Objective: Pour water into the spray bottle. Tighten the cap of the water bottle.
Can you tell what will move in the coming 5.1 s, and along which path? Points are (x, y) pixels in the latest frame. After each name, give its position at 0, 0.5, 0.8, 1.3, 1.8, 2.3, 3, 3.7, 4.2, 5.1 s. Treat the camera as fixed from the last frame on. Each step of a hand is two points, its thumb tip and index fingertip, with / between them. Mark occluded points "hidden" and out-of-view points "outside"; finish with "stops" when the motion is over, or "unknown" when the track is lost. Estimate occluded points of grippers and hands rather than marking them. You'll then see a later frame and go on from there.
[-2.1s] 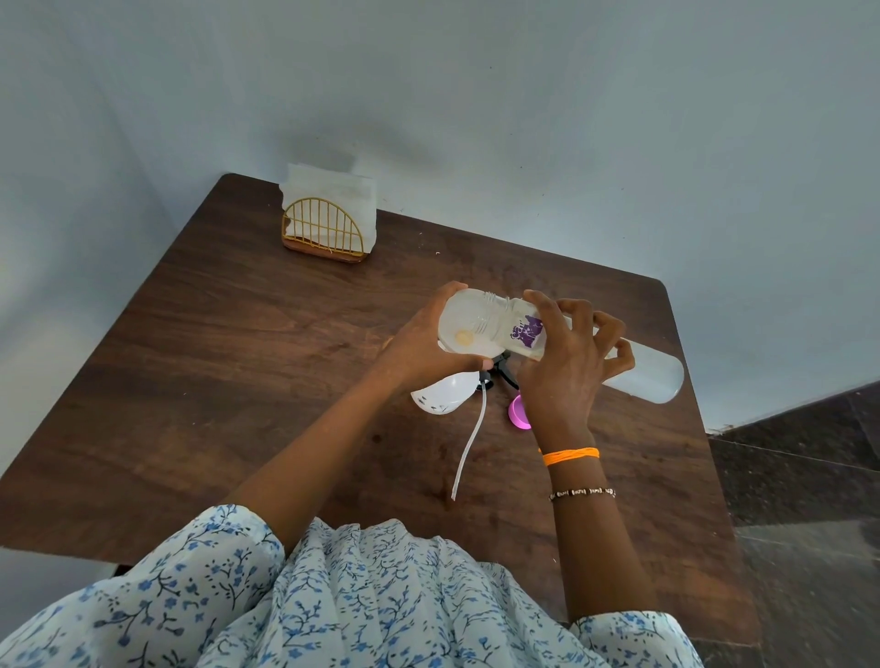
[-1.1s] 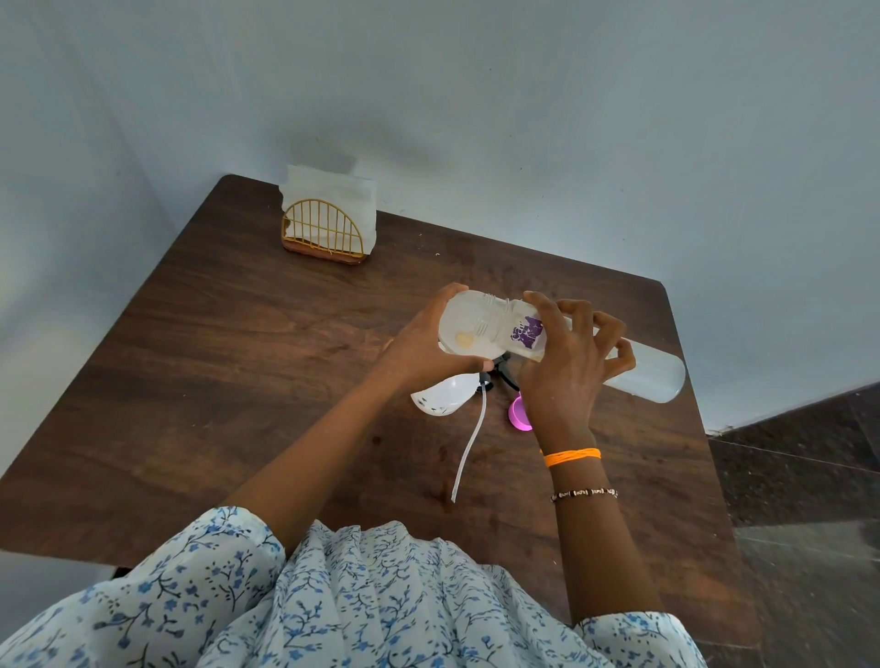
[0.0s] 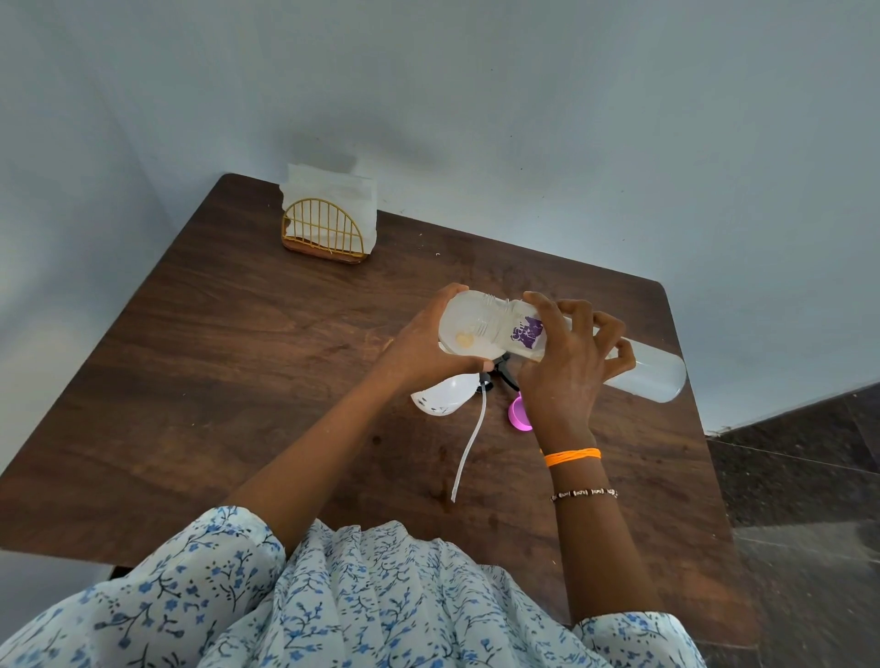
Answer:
clear water bottle: (586, 350) (585, 350) (585, 350) (586, 350) (587, 349) (586, 350) (576, 348) (586, 244) (546, 233) (545, 197)
purple bottle cap: (521, 413) (521, 413) (521, 413) (521, 413) (521, 413) (521, 413) (521, 413) (521, 413) (527, 413) (719, 134)
white funnel: (469, 328) (469, 328) (469, 328) (470, 327) (470, 326) (469, 327) (471, 327) (488, 327) stops
left hand: (493, 363)/(471, 292) (493, 363)/(472, 292) (492, 363)/(472, 290) (494, 363)/(471, 287) (494, 363)/(471, 289) (493, 363)/(471, 289) (492, 364)/(462, 285) (571, 316)/(561, 227) (548, 290)/(528, 221) (543, 244)/(527, 173)
right hand: (538, 360)/(533, 295) (540, 360)/(533, 296) (539, 361)/(532, 295) (541, 364)/(533, 297) (538, 360)/(533, 296) (537, 356)/(533, 294) (530, 347)/(544, 291) (559, 235)/(582, 209) (527, 379)/(550, 370) (683, 158)/(690, 156)

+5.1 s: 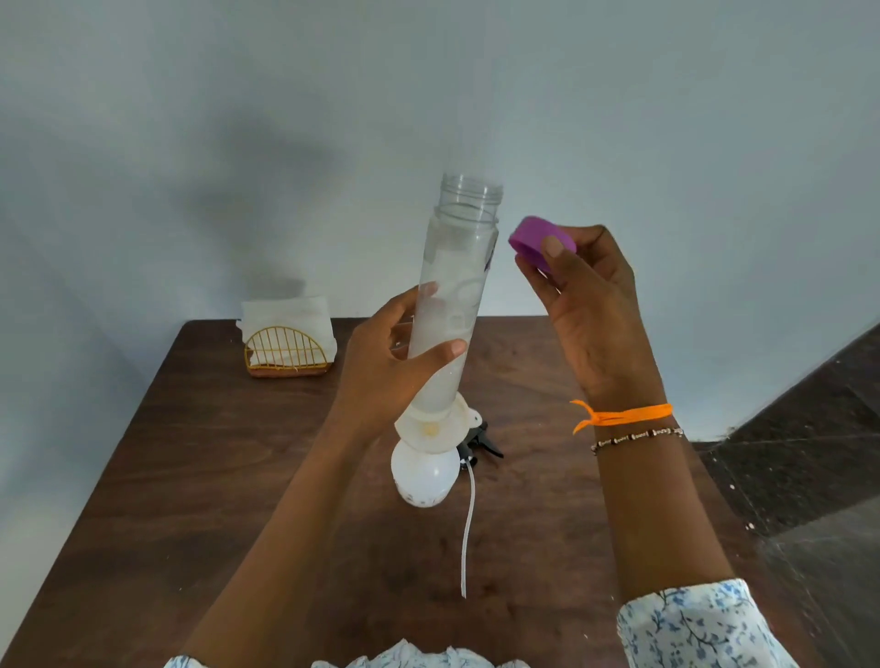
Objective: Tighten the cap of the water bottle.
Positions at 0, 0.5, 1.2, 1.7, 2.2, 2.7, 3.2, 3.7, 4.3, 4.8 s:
clear water bottle: (451, 296) (433, 271) (446, 275) (457, 271) (441, 271) (409, 271) (449, 275) (451, 268) (421, 244) (379, 312)
purple bottle cap: (542, 242) (518, 113) (493, 155) (498, 165) (475, 159) (419, 156) (459, 146) (460, 140) (435, 164) (383, 269)
left hand: (460, 335)/(433, 279) (441, 305)/(412, 247) (444, 305)/(430, 233) (458, 304)/(426, 240) (448, 301)/(417, 237) (423, 289)/(385, 233) (453, 307)/(443, 239) (457, 291)/(439, 237) (388, 292)/(376, 256) (374, 357)/(374, 340)
right hand: (543, 247)/(549, 243) (523, 133)/(530, 131) (502, 187)/(474, 120) (479, 192)/(475, 136) (505, 139)/(475, 115) (506, 140)/(490, 116) (445, 172)/(420, 122) (427, 139)/(447, 109) (415, 182)/(435, 144) (372, 285)/(381, 261)

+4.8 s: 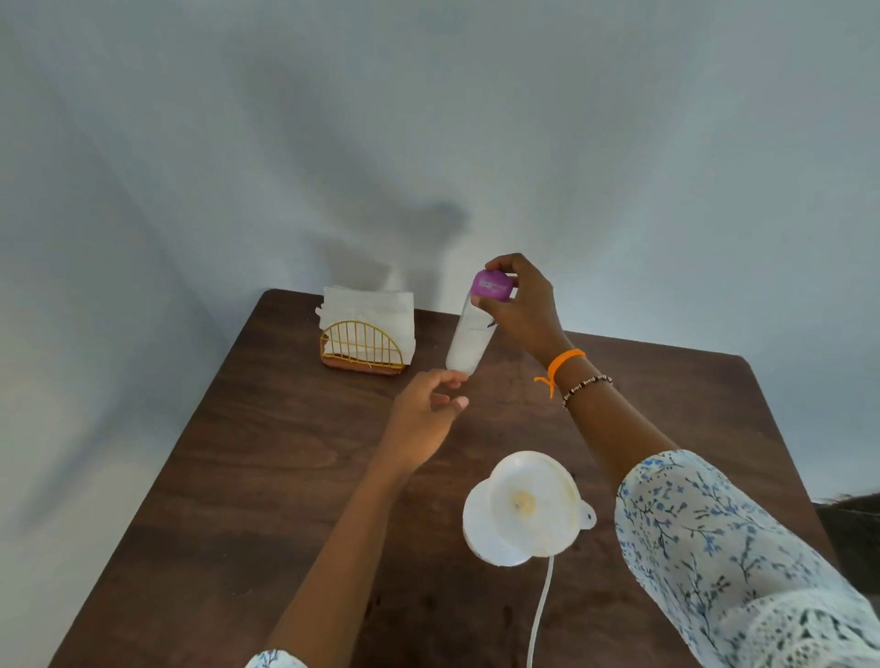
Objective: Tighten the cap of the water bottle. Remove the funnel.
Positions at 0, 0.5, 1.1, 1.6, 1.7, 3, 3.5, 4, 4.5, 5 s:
purple bottle cap: (492, 287) (474, 280) stops
white funnel: (532, 503) (532, 503) (532, 503) (530, 501) (531, 499) (584, 495) (590, 464) (531, 390) (516, 359) (531, 366)
white spray bottle: (488, 530) (488, 530) (488, 530) (508, 540) (507, 541) (508, 528) (507, 528) (503, 520) stops
left hand: (466, 395)/(467, 372) (464, 409)/(466, 393) (472, 469)/(498, 449) (523, 519)/(511, 481) (521, 508)/(514, 479) (520, 510)/(519, 475) (529, 519)/(527, 484) (504, 448)/(512, 442) (497, 444)/(508, 434) (489, 469)/(508, 460)
right hand: (474, 302)/(489, 273) (454, 298)/(474, 268) (544, 382)/(537, 372) (551, 486)/(550, 475) (556, 487)/(552, 474) (593, 502)/(579, 483) (598, 478)/(591, 455) (561, 402)/(547, 375) (540, 367)/(535, 345) (562, 442)/(552, 442)

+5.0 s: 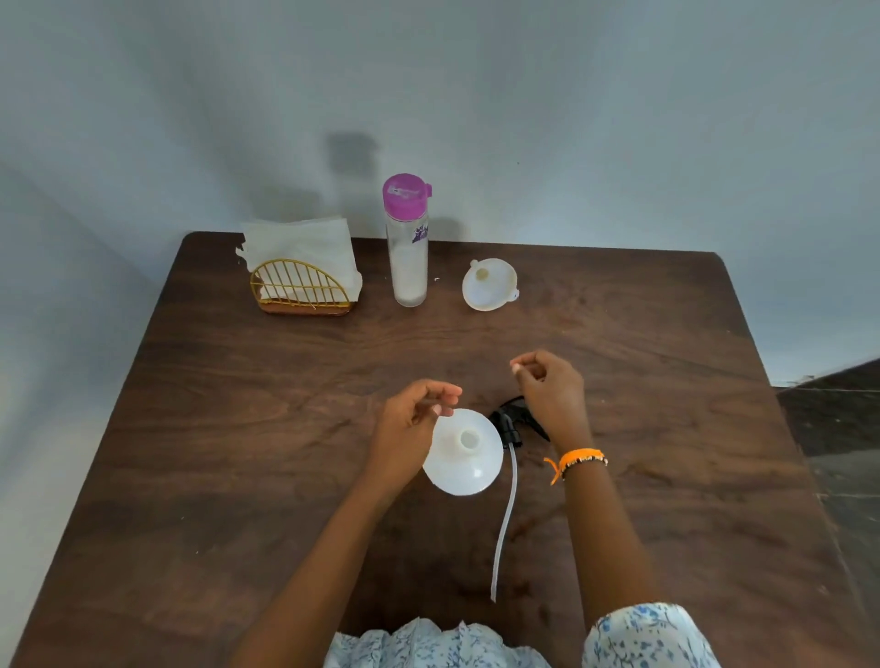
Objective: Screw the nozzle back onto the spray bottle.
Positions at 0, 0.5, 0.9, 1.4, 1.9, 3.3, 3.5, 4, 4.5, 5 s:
white spray bottle: (462, 452) (468, 459) (469, 461) (468, 456) (467, 458) (460, 464) stops
black spray nozzle with tube: (512, 419) (514, 423) (555, 374) (617, 304) (501, 355) (484, 397) (485, 398) (483, 392) (483, 395) (486, 399)
left hand: (441, 404)/(459, 393) (471, 458)/(480, 425) (480, 449)/(476, 421) (478, 441)/(468, 407) (478, 446)/(470, 407) (464, 439)/(467, 414) (467, 446)/(466, 406) (460, 445)/(461, 419) (451, 442)/(455, 409) (449, 442)/(456, 410)
right hand: (519, 366)/(510, 367) (505, 449)/(519, 423) (546, 413)/(567, 371) (563, 419)/(629, 306) (475, 434)/(506, 359) (444, 440)/(486, 448) (443, 440)/(490, 453) (464, 447)/(472, 415) (452, 445)/(476, 420) (446, 445)/(477, 426)

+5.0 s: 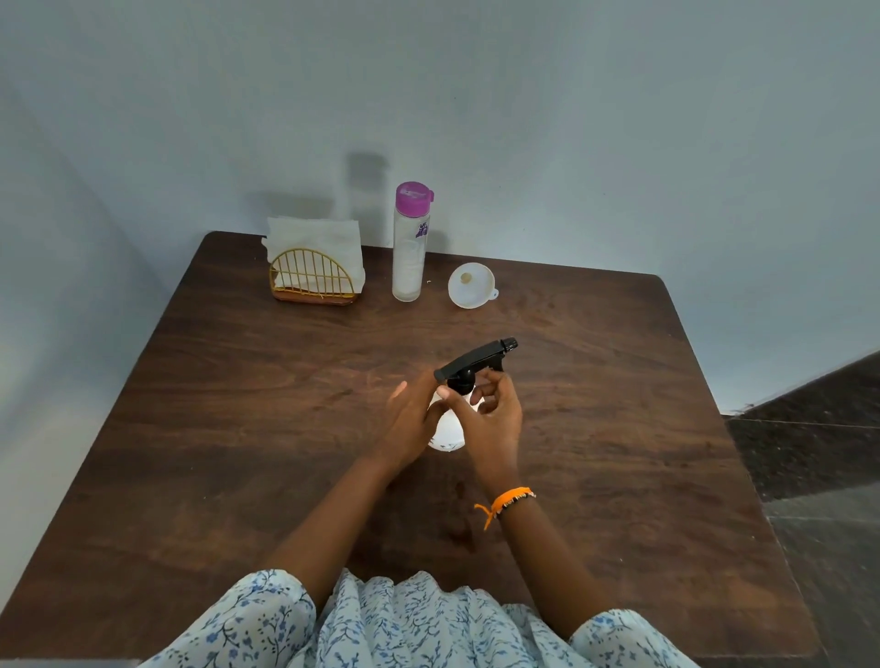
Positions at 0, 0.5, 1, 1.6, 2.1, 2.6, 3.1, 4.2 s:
white spray bottle: (448, 424) (445, 421) (454, 422) (452, 418) (453, 433) (444, 436) (454, 456) (533, 494)
black spray nozzle with tube: (474, 362) (473, 358) (483, 364) (487, 359) (484, 358) (466, 348) (449, 349) (554, 388)
left hand: (443, 395)/(449, 370) (445, 390)/(448, 370) (462, 404)/(464, 367) (459, 392)/(467, 365) (462, 473)/(454, 384) (466, 459)/(436, 400) (478, 466)/(441, 392) (481, 416)/(482, 422)
right hand: (443, 386)/(468, 373) (450, 380)/(470, 371) (467, 389)/(467, 375) (462, 373)/(471, 377) (470, 385)/(454, 381) (484, 352)/(483, 341) (419, 356)/(428, 360) (524, 389)/(526, 395)

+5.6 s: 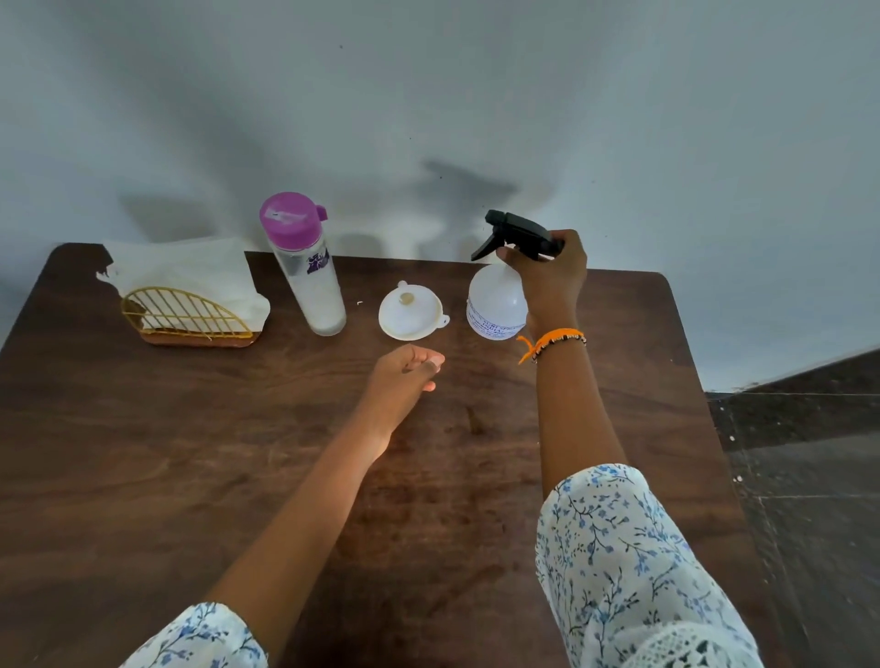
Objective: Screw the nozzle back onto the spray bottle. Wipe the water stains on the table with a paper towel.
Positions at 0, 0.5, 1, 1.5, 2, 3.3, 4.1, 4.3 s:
white paper towel: hidden hidden hidden (164, 283) (156, 281) (107, 237) (313, 563) (369, 535)
left hand: (437, 353)/(443, 357) (390, 377)/(400, 381) (196, 402)/(208, 394) (149, 362)/(159, 355) (153, 360)/(162, 353) (132, 339)/(152, 327) (305, 530)/(300, 523) (312, 520)/(327, 521)
right hand: (498, 248)/(535, 240) (457, 346)/(482, 326) (233, 366)/(221, 353) (218, 297)/(199, 251) (194, 269)/(197, 256) (185, 240)/(151, 225) (290, 555)/(298, 521) (365, 526)/(358, 505)

